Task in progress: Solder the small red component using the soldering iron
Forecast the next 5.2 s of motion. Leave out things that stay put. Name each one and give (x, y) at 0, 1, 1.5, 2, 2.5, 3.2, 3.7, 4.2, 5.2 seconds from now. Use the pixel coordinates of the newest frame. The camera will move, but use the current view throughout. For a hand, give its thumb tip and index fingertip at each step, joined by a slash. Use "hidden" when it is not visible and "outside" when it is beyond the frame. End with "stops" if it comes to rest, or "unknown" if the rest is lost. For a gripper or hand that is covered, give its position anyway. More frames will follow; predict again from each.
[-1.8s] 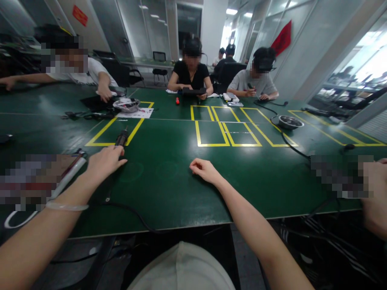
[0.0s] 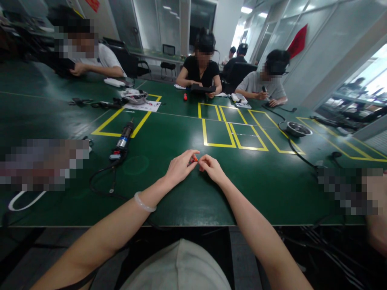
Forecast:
black corded soldering tool with blue band: (122, 143) (122, 143) (122, 143) (123, 141) (154, 146) (189, 157) stops
small red component: (195, 160) (198, 162) (197, 162) (197, 163) (196, 164) (194, 171) (192, 172) (189, 172) hidden
left hand: (197, 164)/(200, 155) (198, 163)/(198, 162) (187, 152)/(188, 153) (131, 137)/(120, 139) (158, 148)/(155, 137) (192, 157)/(193, 148) (191, 157)/(191, 148) (192, 163)/(192, 153) (196, 170)/(192, 153)
right hand: (198, 162)/(199, 165) (199, 164)/(200, 159) (199, 164)/(200, 160) (199, 165)/(199, 161) (198, 166)/(198, 162) (197, 173)/(196, 170) (194, 176)/(194, 173) (192, 175)/(193, 172) (198, 174)/(193, 170)

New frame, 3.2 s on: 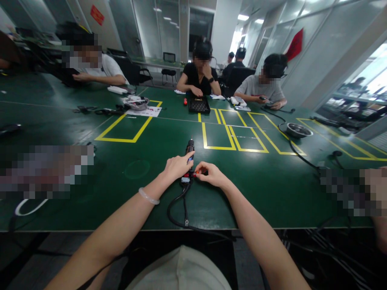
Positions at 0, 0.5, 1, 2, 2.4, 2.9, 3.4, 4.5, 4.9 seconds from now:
black corded soldering tool with blue band: (189, 160) (187, 160) (186, 160) (186, 161) (186, 161) (157, 152) (130, 143) stops
left hand: (192, 161)/(193, 151) (191, 160)/(191, 151) (192, 166)/(193, 156) (196, 173)/(192, 157) (195, 174)/(192, 157) (163, 160)/(160, 146) (136, 150)/(136, 144) (186, 159)/(189, 155) (197, 167)/(202, 159)
right hand: (197, 176)/(196, 173) (194, 179)/(195, 176) (193, 178)/(193, 175) (198, 177)/(193, 173) (199, 172)/(195, 171) (200, 171)/(197, 170) (199, 171)/(196, 171) (199, 168)/(197, 169) (197, 169)/(197, 166)

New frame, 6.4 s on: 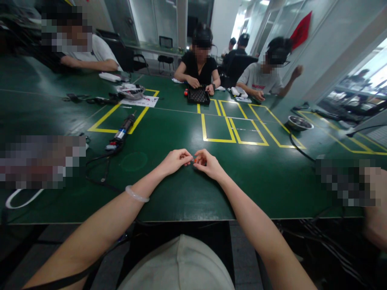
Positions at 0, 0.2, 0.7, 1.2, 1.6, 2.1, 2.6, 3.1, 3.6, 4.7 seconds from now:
black corded soldering tool with blue band: (122, 133) (122, 133) (122, 133) (122, 133) (121, 133) (132, 135) (187, 151) stops
left hand: (193, 158)/(192, 160) (193, 157)/(192, 161) (192, 155)/(193, 160) (170, 146)/(171, 145) (126, 133)/(116, 132) (140, 137)/(128, 139) (190, 150)/(179, 154) (193, 151)/(182, 155) (193, 151)/(182, 156) (196, 166)/(193, 150)
right hand: (194, 165)/(195, 157) (195, 163)/(196, 159) (196, 163)/(197, 159) (197, 162)/(197, 159) (197, 163)/(197, 160) (196, 164)/(196, 161) (197, 166)/(197, 164) (196, 169)/(196, 166) (194, 169)/(194, 166) (198, 167)/(195, 162)

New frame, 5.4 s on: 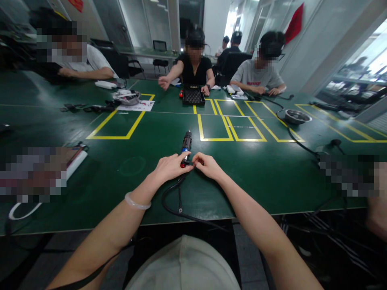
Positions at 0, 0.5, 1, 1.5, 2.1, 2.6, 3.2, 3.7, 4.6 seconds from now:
black corded soldering tool with blue band: (184, 153) (186, 152) (166, 148) (143, 144) (118, 139) stops
left hand: (193, 167)/(190, 153) (191, 167)/(189, 152) (170, 162)/(167, 148) unknown

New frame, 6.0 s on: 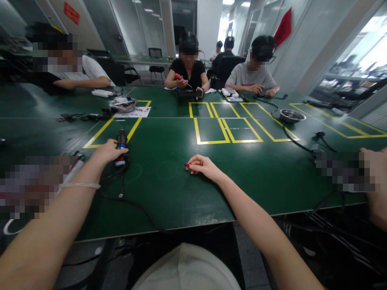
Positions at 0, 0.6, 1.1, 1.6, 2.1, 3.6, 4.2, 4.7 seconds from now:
black corded soldering tool with blue band: (122, 148) (179, 155) (176, 154) (176, 154) (177, 154) (176, 154) (123, 150) (102, 151)
small red component: (187, 166) (188, 169) (184, 168) (182, 168) (182, 168) (179, 169) (127, 164) hidden
left hand: (130, 149)/(116, 144) (183, 155)/(178, 145) (180, 154)/(176, 146) (180, 156)/(180, 148) (180, 158)/(181, 149) (181, 161)/(179, 149) (129, 156)/(127, 146) (112, 156)/(106, 156)

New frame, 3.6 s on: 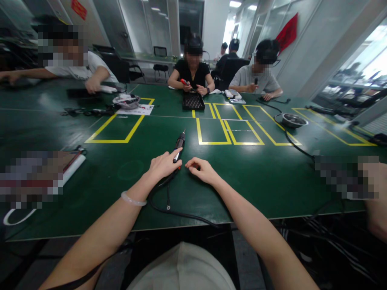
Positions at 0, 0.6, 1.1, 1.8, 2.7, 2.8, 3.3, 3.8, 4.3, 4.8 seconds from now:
black corded soldering tool with blue band: (177, 153) (125, 147) (104, 146) (102, 147) (102, 147) (102, 147) (102, 147) (102, 147) (117, 149) (128, 151)
small red component: (180, 168) (127, 160) hidden hidden (192, 161) (192, 161) (190, 161) stops
left hand: (181, 160)/(180, 148) (131, 153)/(129, 143) (113, 151)/(108, 151) (170, 151)/(172, 143) (192, 165)/(192, 158) (191, 164)/(191, 158) (190, 162)/(189, 159) (162, 144)/(162, 140) unknown
right hand: (190, 169)/(187, 168) (190, 167)/(188, 168) (190, 169)/(188, 169) (190, 166)/(189, 165) (192, 158)/(194, 161) (192, 159)/(194, 160) (190, 164)/(193, 160) (192, 161)/(194, 158) (191, 163)/(193, 160) (190, 163)/(192, 160)

